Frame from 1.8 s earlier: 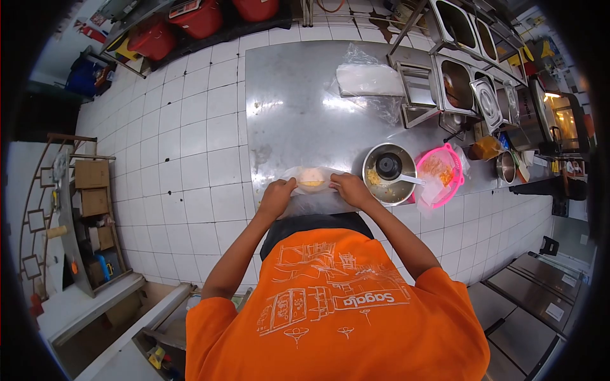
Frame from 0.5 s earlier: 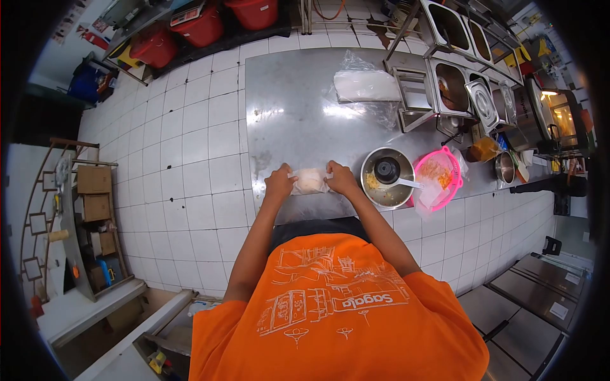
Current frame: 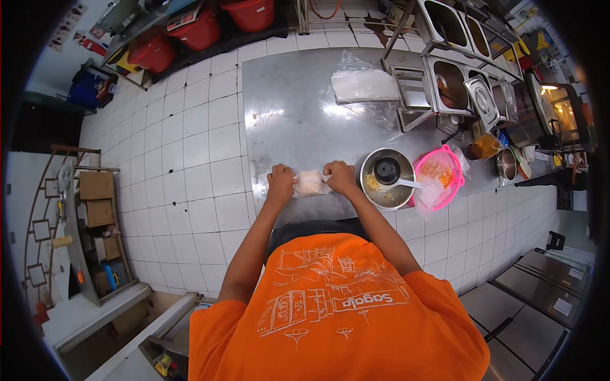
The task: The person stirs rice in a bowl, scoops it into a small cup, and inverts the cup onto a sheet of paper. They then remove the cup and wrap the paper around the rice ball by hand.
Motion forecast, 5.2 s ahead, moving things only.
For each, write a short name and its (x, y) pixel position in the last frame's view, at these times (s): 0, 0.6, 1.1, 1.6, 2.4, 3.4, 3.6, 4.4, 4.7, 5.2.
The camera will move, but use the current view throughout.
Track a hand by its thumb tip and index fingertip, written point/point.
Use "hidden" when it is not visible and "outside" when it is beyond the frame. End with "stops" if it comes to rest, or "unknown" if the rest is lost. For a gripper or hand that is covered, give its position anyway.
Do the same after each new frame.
left hand: (296, 177)/(291, 176) (295, 186)/(295, 183) (295, 187)/(295, 181) (295, 188)/(294, 184) (295, 200)/(296, 187) (293, 187)/(299, 176) (291, 184)/(299, 172) (293, 177)/(299, 168) (296, 181)/(304, 176) (282, 170)/(302, 172)
right hand: (328, 178)/(328, 175) (331, 186)/(327, 183) (325, 184)/(326, 180) (327, 181)/(326, 177) (332, 194)/(325, 181) (325, 178)/(323, 174) (328, 176)/(326, 171) (327, 181)/(327, 175) stops

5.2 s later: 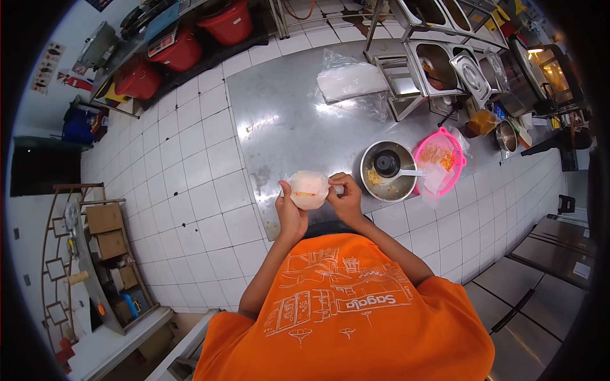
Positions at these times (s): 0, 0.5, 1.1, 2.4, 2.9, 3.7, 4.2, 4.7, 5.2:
crumpled white wrapping paper: (309, 190) (306, 191) (308, 190) (394, 166) (399, 172) (399, 145) (312, 151) (295, 147) (304, 133)
yellow rice ball: (308, 191) (305, 193) (308, 192) (379, 174) (383, 173) (390, 171) stops
small black cup: (386, 163) (386, 163) (386, 163) (386, 163) (386, 163) (374, 161) (367, 160) (393, 166) (319, 197)
left hand: (280, 182)/(301, 179) (289, 186)/(303, 179) (290, 185)/(306, 177) (383, 158)/(385, 152) (388, 182)/(390, 172) (374, 143)/(372, 142) (288, 153)/(289, 154) (273, 151)/(273, 153) (277, 140)/(288, 132)
right hand: (328, 187)/(330, 181) (323, 187)/(323, 179) (324, 179)/(322, 173) (407, 171)/(406, 167) (411, 180)/(409, 175) (419, 162)/(419, 155) (364, 176)/(366, 147) (390, 183)/(403, 149) (326, 215)/(315, 190)

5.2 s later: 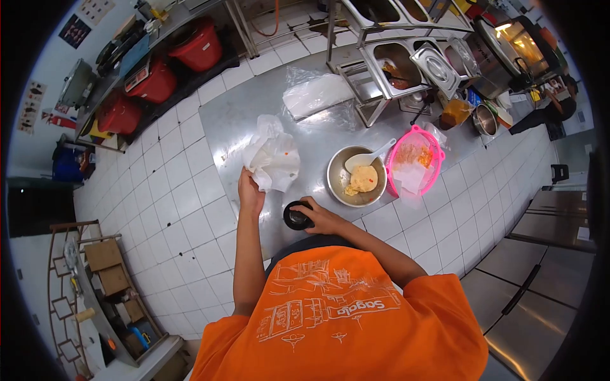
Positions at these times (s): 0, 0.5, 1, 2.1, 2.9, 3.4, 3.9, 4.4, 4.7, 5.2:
crumpled white wrapping paper: (272, 156) (340, 149) (233, 122) stops
left hand: (248, 166)/(257, 157) (318, 156)/(317, 152) (236, 137)/(229, 140) (306, 117)/(317, 122) (314, 122)/(329, 119) (315, 122)/(330, 118) (314, 126)/(329, 121) (312, 115)/(334, 117) (311, 112)/(331, 117) (315, 116)/(334, 119)
right hand: (306, 232)/(292, 209) (340, 232)/(334, 226) (350, 118)/(351, 115) (333, 107)/(330, 104) (328, 87)/(330, 86) (331, 85)/(331, 84) (331, 88)/(331, 87) (332, 99)/(332, 94) (338, 95)/(339, 93) (339, 94)/(340, 88)

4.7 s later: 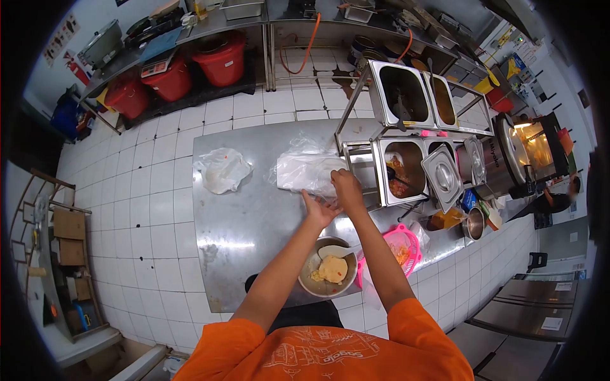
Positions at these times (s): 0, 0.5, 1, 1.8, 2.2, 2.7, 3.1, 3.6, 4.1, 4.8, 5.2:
smooth white paper sheet: hidden hidden hidden hidden hidden hidden hidden hidden (338, 198) (329, 228) (328, 227)
left hand: (302, 188)/(321, 195) (304, 194)/(324, 199) (306, 196)/(323, 200) (309, 196)/(325, 203) (342, 205)/(342, 213) (347, 204)/(346, 211) (347, 202)/(346, 208) (346, 198)/(347, 207) (344, 206)/(343, 212) (318, 242)/(314, 244) (338, 226)/(316, 203)
right hand: (334, 181)/(336, 179) (336, 180)/(338, 174) (337, 178)/(339, 176) (351, 212)/(347, 200) (348, 204)/(347, 201) (356, 204)/(353, 197) (357, 202)/(356, 200) (352, 204)/(352, 199) (348, 197)/(347, 189) (326, 178)/(326, 175) (322, 179)/(323, 176)

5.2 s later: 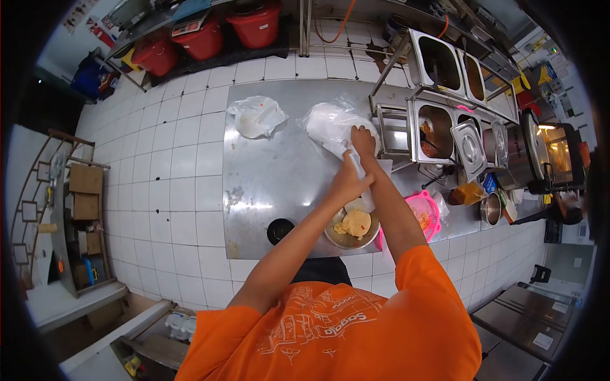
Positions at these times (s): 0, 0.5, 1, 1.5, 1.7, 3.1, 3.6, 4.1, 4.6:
yellow rice ball: (356, 223) (356, 223) (356, 223) (356, 223) (356, 223) (356, 223) (343, 243) (336, 240) (333, 238)
small black cup: (280, 231) (278, 232) (276, 233) (271, 231) (274, 234) (335, 221) (330, 224) (318, 233) (312, 229)
white plastic rice paddle: (356, 205) (356, 205) (356, 205) (356, 205) (356, 205) (364, 218) (357, 232) (349, 232) (349, 230)
smooth white paper sheet: (359, 176) (343, 205) (254, 193) (278, 208) (267, 206) (274, 212) stops
left hand: (370, 175)/(350, 150) (314, 199)/(314, 178) (244, 211)/(234, 201) (250, 211)/(247, 210) (233, 213)/(223, 201) (347, 237)/(334, 210) (336, 240)/(326, 211) (329, 251)/(318, 224) (320, 246)/(311, 222)
right hand: (355, 135)/(355, 132) (367, 144)/(369, 132) (280, 246)/(268, 224) (273, 250)/(268, 220) (275, 251)/(266, 224) (374, 215)/(378, 212) (364, 230)/(366, 228) (358, 230)/(360, 229) (358, 228)/(358, 227)

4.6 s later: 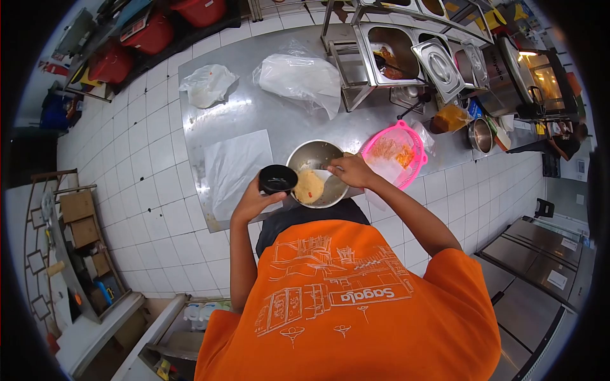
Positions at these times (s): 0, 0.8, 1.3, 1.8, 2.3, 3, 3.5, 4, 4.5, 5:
yellow rice ball: (308, 187) (319, 175) (319, 177) (312, 167) (311, 168) (314, 162) (319, 174) (319, 181) (318, 161) (310, 163)
small black cup: (277, 180) (301, 174) (299, 175) (298, 169) (302, 171) (304, 170) (305, 172) (308, 184) (303, 177) (298, 169)
white plastic rice paddle: (323, 175) (339, 165) (341, 166) (351, 160) (328, 177) (325, 178) (340, 158) (331, 169) (317, 173) (329, 173)
left hand: (287, 196)/(275, 173) (323, 196)/(312, 155) (320, 203)/(314, 155) (283, 164)/(306, 153) (296, 156)/(310, 154) (297, 156)/(311, 154) (303, 158)/(309, 157) (305, 160)/(319, 161) (297, 156)/(313, 154) (288, 163)/(299, 152)
right hand: (329, 170)/(331, 169) (348, 169)/(361, 166) (356, 167)/(371, 166) (373, 172)/(375, 177) (342, 191)/(348, 193) (339, 191)/(344, 192) (360, 165)/(361, 186) (347, 180)/(352, 181) (334, 187)/(343, 185) (343, 190)/(343, 192)

